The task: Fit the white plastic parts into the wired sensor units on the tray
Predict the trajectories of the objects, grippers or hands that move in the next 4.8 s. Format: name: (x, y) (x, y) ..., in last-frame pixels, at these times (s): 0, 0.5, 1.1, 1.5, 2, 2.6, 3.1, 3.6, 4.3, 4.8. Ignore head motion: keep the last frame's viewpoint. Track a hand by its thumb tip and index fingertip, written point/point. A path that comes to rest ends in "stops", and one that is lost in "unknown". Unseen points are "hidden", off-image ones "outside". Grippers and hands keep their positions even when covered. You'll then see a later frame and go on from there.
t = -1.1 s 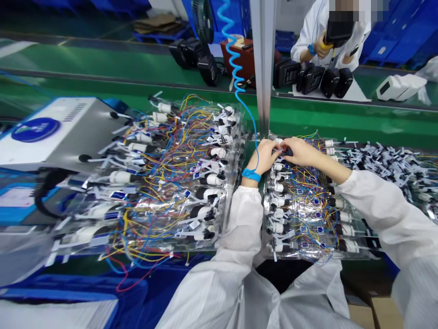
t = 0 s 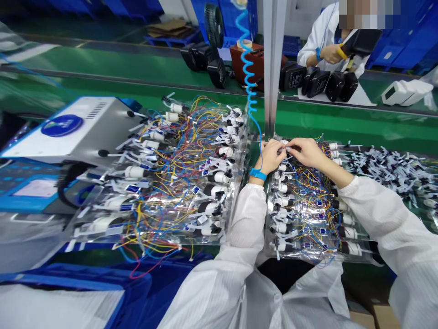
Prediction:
left hand: (284, 151)/(285, 152) (286, 152)/(285, 155) (268, 148)/(276, 139) (269, 151)/(274, 141) (276, 145)/(277, 144) (285, 147)/(285, 147) stops
right hand: (289, 150)/(284, 149) (290, 151)/(285, 151) (299, 140)/(298, 137) (290, 152)/(286, 149) (287, 141)/(285, 139) (285, 146)/(286, 142) (284, 146)/(284, 143) (284, 146)/(284, 144) (283, 147)/(286, 145) (283, 149)/(287, 149)

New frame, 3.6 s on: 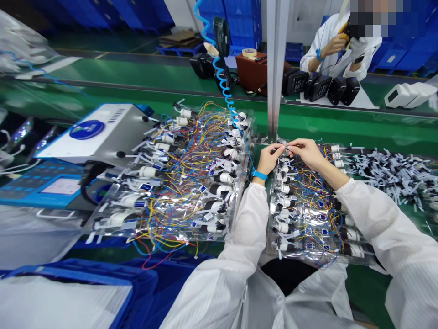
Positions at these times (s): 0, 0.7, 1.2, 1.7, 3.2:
left hand: (285, 147)/(285, 148) (286, 148)/(286, 148) (286, 150)/(285, 151) (261, 146)/(266, 143) (282, 156)/(285, 149)

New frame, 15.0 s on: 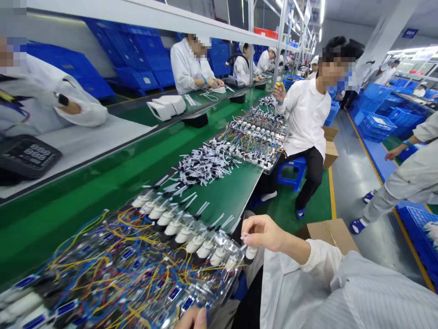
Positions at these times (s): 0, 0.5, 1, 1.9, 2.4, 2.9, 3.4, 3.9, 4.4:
white wired pump unit with tubing: (251, 251) (241, 262) (242, 246) (251, 233) stops
right hand: (242, 245)/(245, 238) (245, 246)/(248, 239) (258, 219)/(262, 221) (266, 208)/(270, 208) (264, 207)/(269, 208) stops

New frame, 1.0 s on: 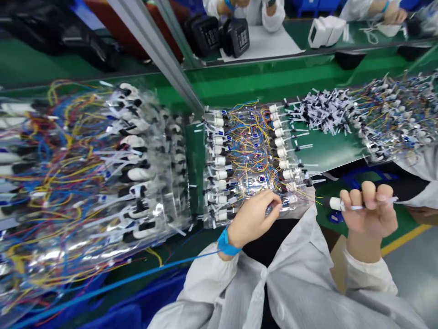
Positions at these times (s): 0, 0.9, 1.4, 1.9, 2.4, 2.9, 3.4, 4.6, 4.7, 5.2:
white wired pump unit with tubing: (337, 204) (341, 201) (339, 200) (337, 200) (334, 200) (334, 200) (334, 199) (334, 193) (334, 193) (339, 193)
left hand: (280, 205)/(280, 208) (272, 182)/(273, 177) (271, 182)/(271, 182) (274, 180)/(269, 182) (277, 183)/(276, 180) (275, 185)/(275, 184) (274, 186)/(269, 188) (271, 178)/(271, 180) stops
right hand: (386, 203)/(381, 207) (391, 200)/(385, 203) (386, 197)/(379, 201) (382, 197)/(377, 200) (380, 197)/(373, 199) (379, 197)/(372, 199) (377, 197)/(371, 199) (383, 193)/(373, 194) (382, 193)/(373, 194) (389, 191)/(379, 193)

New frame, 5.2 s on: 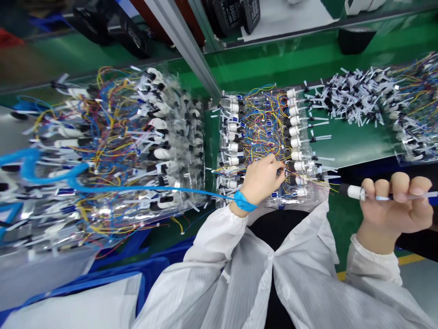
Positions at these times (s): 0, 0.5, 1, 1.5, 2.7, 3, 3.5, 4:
white wired pump unit with tubing: (356, 193) (354, 194) (335, 192) (311, 190) (372, 207) (370, 206) (375, 203) (370, 205)
left hand: (283, 170)/(283, 170) (283, 174)/(282, 173) (273, 178)/(269, 183) (260, 195)/(259, 201) (293, 182)/(298, 180) (293, 182)/(295, 179) (278, 165)/(274, 171) (296, 197)/(291, 197)
right hand: (424, 199)/(409, 199) (415, 198)/(403, 199) (374, 198)/(370, 195) (348, 195)/(348, 193) outside outside outside outside

